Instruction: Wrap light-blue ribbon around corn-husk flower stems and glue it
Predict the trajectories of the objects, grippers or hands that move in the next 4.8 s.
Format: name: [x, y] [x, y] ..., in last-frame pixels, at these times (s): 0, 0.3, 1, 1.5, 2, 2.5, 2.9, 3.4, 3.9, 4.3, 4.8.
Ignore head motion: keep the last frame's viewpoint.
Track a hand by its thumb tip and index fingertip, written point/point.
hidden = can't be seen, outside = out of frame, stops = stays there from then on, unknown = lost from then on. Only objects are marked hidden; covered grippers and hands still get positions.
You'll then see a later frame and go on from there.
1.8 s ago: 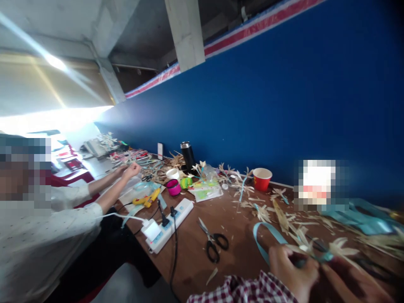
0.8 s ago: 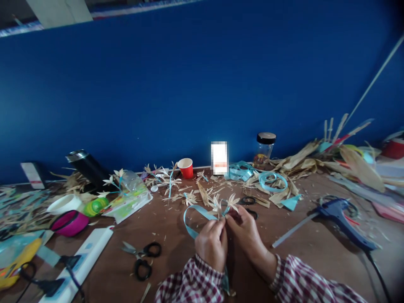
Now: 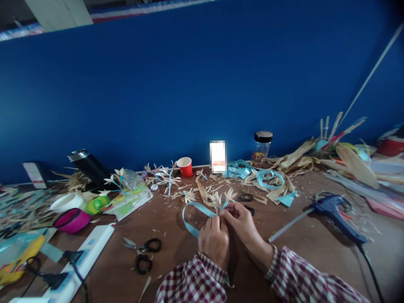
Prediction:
corn-husk flower sprig with blue-wrapped stem: [227, 199] [231, 200] [236, 192] [225, 197] [221, 197] [218, 198] [217, 199] [214, 197] [213, 197] [214, 197] [217, 199]
corn-husk flower sprig with short blue stem: [217, 201] [217, 203] [215, 199] [214, 202] [211, 203] [210, 205] [208, 204] [205, 203] [204, 202] [204, 202] [207, 204]
long light-blue ribbon: [187, 209] [187, 208] [212, 243] [229, 252] [225, 247] [224, 245] [222, 247] [220, 245] [222, 248] stops
left hand: [222, 225]/[223, 217] [226, 227]/[227, 221] [218, 259]/[225, 243] [219, 211]/[220, 207] [218, 209]/[221, 211] [217, 210]/[220, 212] [216, 210]/[218, 214] [212, 208]/[213, 211] [211, 207]/[212, 212] [213, 208]/[214, 211] [215, 211]/[218, 212]
right hand: [222, 211]/[224, 209] [225, 211]/[229, 210] [233, 198]/[233, 195] [224, 205]/[224, 202] [222, 209]/[222, 205] [220, 211]/[224, 208] [219, 214]/[221, 211] [216, 219]/[219, 217] [212, 224]/[218, 216] [216, 213]/[215, 214] [220, 209]/[216, 207]

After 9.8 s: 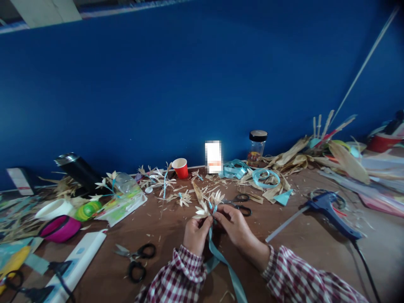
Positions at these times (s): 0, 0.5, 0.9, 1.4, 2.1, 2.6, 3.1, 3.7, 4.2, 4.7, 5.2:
corn-husk flower sprig with short blue stem: [204, 210] [205, 210] [194, 209] stops
long light-blue ribbon: [218, 254] [218, 254] [216, 250] [215, 250] [214, 253] [214, 256] [214, 258] [216, 258] [214, 262] [211, 266] [217, 259]
left hand: [212, 216]/[215, 213] [212, 216]/[215, 214] [203, 211]/[206, 213] [198, 211]/[196, 207] [212, 221]/[213, 222] [215, 221]/[215, 227] [214, 224]/[214, 226] [215, 223]/[216, 229] stops
right hand: [215, 212]/[213, 216] [214, 212]/[213, 216] [216, 211]/[216, 218] [217, 210]/[216, 215] [216, 217]/[218, 223] [214, 214]/[212, 218] [212, 216]/[214, 221] [213, 217]/[216, 222] stops

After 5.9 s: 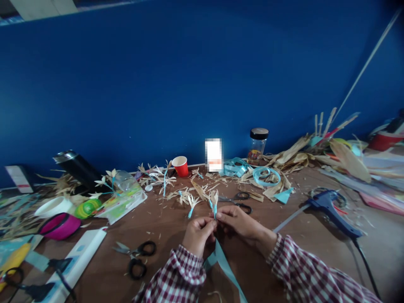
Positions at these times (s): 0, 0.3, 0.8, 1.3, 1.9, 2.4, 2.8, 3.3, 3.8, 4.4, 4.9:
long light-blue ribbon: [220, 256] [221, 257] [220, 256] [201, 274] [190, 238] [188, 279] [190, 283] [197, 279] [199, 280] [201, 276] [202, 276]
left hand: [216, 220]/[216, 226] [220, 222]/[218, 229] [216, 220]/[217, 226] [209, 227]/[210, 228] [184, 234]/[189, 224] [218, 225]/[215, 231] [217, 226]/[217, 234] [215, 227]/[215, 232] [213, 226]/[214, 230] [215, 228]/[216, 232] [217, 227]/[218, 231]
right hand: [215, 214]/[215, 222] [215, 216]/[217, 223] [215, 217]/[211, 221] [216, 212]/[220, 221] [214, 216]/[219, 225] [216, 217]/[220, 226] [214, 221]/[219, 228] [214, 222]/[219, 229] [215, 213]/[214, 223] [211, 217]/[217, 225] [211, 218]/[211, 224]

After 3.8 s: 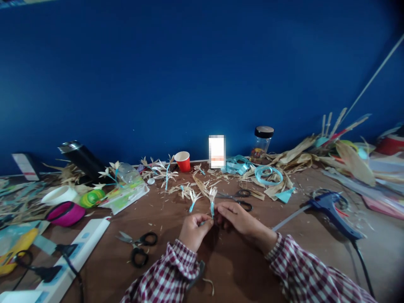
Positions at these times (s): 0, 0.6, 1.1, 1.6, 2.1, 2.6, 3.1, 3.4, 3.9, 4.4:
corn-husk flower sprig with blue-wrapped stem: [212, 199] [215, 200] [212, 200] [215, 200] [213, 199] [215, 198] [216, 196] stops
corn-husk flower sprig with short blue stem: [193, 199] [193, 199] [193, 199] [193, 199] [193, 199] [193, 199] [193, 198] [208, 199] stops
long light-blue ribbon: [199, 271] [201, 268] [201, 268] [204, 225] [207, 224] [209, 223] [187, 247] [200, 232] hidden hidden
left hand: [214, 221]/[214, 225] [216, 223]/[216, 226] [218, 222]/[218, 226] [218, 222]/[217, 223] [215, 217]/[213, 222] [210, 224]/[213, 225] [194, 206]/[193, 207] [214, 208]/[211, 209] stops
right hand: [216, 209]/[215, 219] [212, 212]/[218, 220] [213, 213]/[212, 219] [213, 213]/[217, 221] [213, 213]/[212, 217] [214, 211]/[217, 219] [217, 208]/[219, 215] [217, 208]/[219, 214] stops

